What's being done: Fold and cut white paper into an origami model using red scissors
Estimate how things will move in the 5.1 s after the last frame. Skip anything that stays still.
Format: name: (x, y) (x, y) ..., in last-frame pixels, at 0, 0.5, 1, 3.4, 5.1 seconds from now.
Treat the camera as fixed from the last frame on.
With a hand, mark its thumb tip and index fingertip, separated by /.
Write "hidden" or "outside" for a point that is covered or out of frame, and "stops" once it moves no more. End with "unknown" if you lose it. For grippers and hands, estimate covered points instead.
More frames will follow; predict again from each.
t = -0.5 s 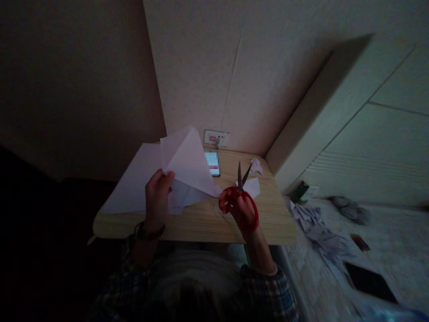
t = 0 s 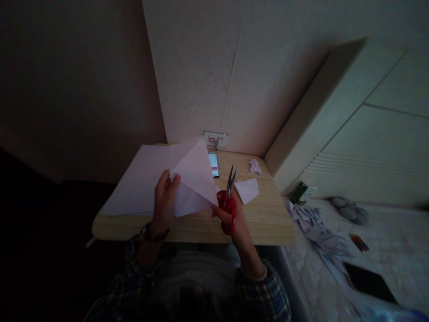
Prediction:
creased white paper sheet: (192, 177) (183, 173) (184, 170) (183, 167) (189, 172)
red-handled scissors: (228, 199) (226, 206) hidden (202, 228) hidden
left hand: (182, 175)/(180, 178) (180, 173)/(173, 163) (179, 170)/(174, 162) (180, 168)/(184, 161) (184, 173)/(184, 173)
right hand: (212, 206)/(220, 200) (236, 207)/(217, 221) unknown

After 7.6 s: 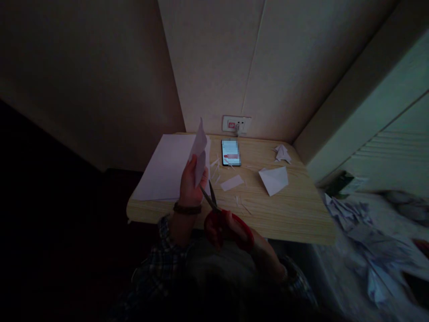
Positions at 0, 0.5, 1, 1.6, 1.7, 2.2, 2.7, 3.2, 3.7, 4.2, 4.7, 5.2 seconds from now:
creased white paper sheet: hidden hidden (196, 147) (194, 142) (194, 143) (188, 150) (187, 150) (187, 153) (200, 157) (217, 173) (221, 169) (220, 171)
red-handled scissors: (218, 215) (214, 214) (212, 216) (213, 217) (214, 218) (221, 215) (221, 216) (220, 215) (240, 192) (251, 179) stops
right hand: (227, 209)/(212, 238) (221, 211)/(209, 237) (219, 216)/(208, 239) (220, 219)/(210, 239) (221, 220)/(210, 240) (230, 216)/(217, 236) (226, 216)/(216, 234) (228, 215)/(216, 233) (237, 197)/(230, 201) (232, 184)/(241, 180) stops

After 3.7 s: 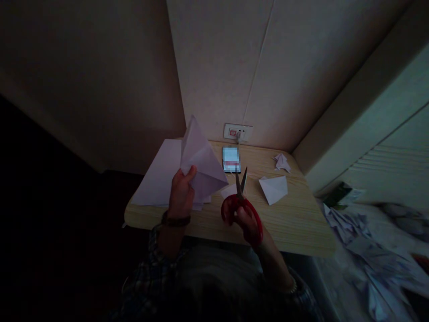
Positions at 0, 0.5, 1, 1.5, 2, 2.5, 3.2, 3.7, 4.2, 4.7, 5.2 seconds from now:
creased white paper sheet: (200, 163) (217, 179) (221, 176) (220, 177) (205, 174) (185, 160) (183, 161) (179, 157) (174, 156) (183, 163) (182, 161)
red-handled scissors: (240, 200) (252, 187) (250, 188) (250, 189) (258, 190) (231, 206) (216, 215) (215, 215) (212, 215) (216, 212) (217, 214)
left hand: (197, 166)/(196, 164) (210, 184)/(206, 165) (209, 176)/(205, 153) (209, 176)/(206, 168) (192, 166)/(191, 167) (177, 162)/(185, 155) (175, 161)/(183, 156) (166, 162)/(166, 164) (160, 160)/(152, 150) (164, 158)/(163, 152) (177, 160)/(166, 147)
right hand: (238, 206)/(229, 209) (232, 191)/(242, 187) (233, 192)/(242, 188) (232, 193)/(241, 188) (243, 191)/(242, 189) (234, 210)/(217, 210) (219, 220)/(201, 223) (220, 218)/(198, 221) (223, 209)/(196, 232) (231, 202)/(200, 229) (232, 204)/(203, 234)

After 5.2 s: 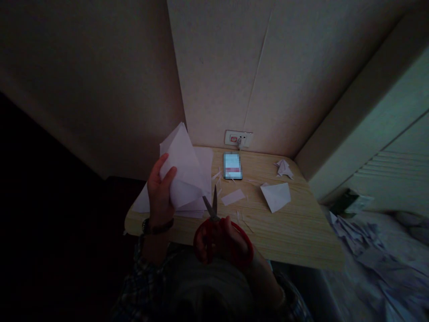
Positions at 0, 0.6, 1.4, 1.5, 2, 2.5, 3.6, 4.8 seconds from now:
creased white paper sheet: (182, 168) (188, 175) (188, 169) (186, 168) (184, 166) (181, 164) (178, 163) (183, 169)
red-handled scissors: (216, 223) (221, 220) (224, 215) (224, 215) (224, 214) (227, 216) stops
left hand: (177, 168)/(167, 155) (181, 168)/(175, 158) (179, 168)/(180, 159) (178, 168)/(179, 159) (177, 168)/(176, 159) (178, 169)/(174, 161) (174, 167)/(169, 157) (178, 171)/(171, 160)
right hand: (231, 213)/(201, 244) (238, 209)/(207, 236) (243, 208)/(209, 234) (245, 206)/(209, 232) (244, 204)/(210, 229) (251, 207)/(214, 233) (254, 208)/(217, 234) (254, 209)/(221, 242)

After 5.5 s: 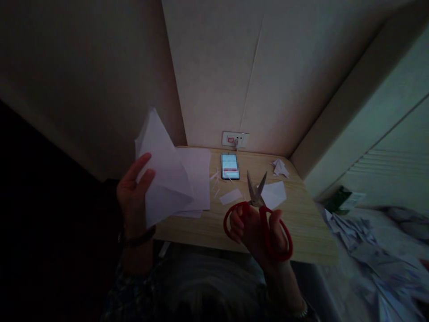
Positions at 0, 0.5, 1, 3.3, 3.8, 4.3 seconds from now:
creased white paper sheet: (161, 170) (184, 188) (192, 177) (179, 160) stops
red-handled scissors: (257, 207) (258, 193) (261, 185) (220, 230) (225, 216) (230, 220)
left hand: (155, 169)/(146, 157) (182, 174)/(184, 165) (172, 171)/(178, 163) (171, 166)/(167, 151) (175, 169)/(167, 150) (174, 170)/(166, 150)
right hand: (283, 205)/(244, 217) (243, 205)/(234, 185) (250, 187)/(236, 182) (235, 235)/(222, 249) (237, 222)/(218, 237) (243, 227)/(225, 229)

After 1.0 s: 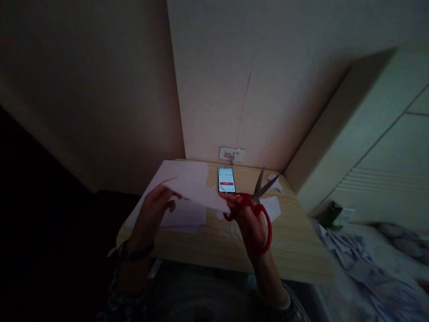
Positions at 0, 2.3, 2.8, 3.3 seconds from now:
creased white paper sheet: (196, 193) (184, 177) stops
red-handled scissors: (255, 202) (220, 242) (224, 230) (228, 233)
left hand: (177, 187)/(182, 180) (177, 183)/(173, 169) stops
right hand: (245, 204)/(233, 199) (232, 246)/(221, 261) (235, 235)/(217, 249) (240, 240)/(224, 242)

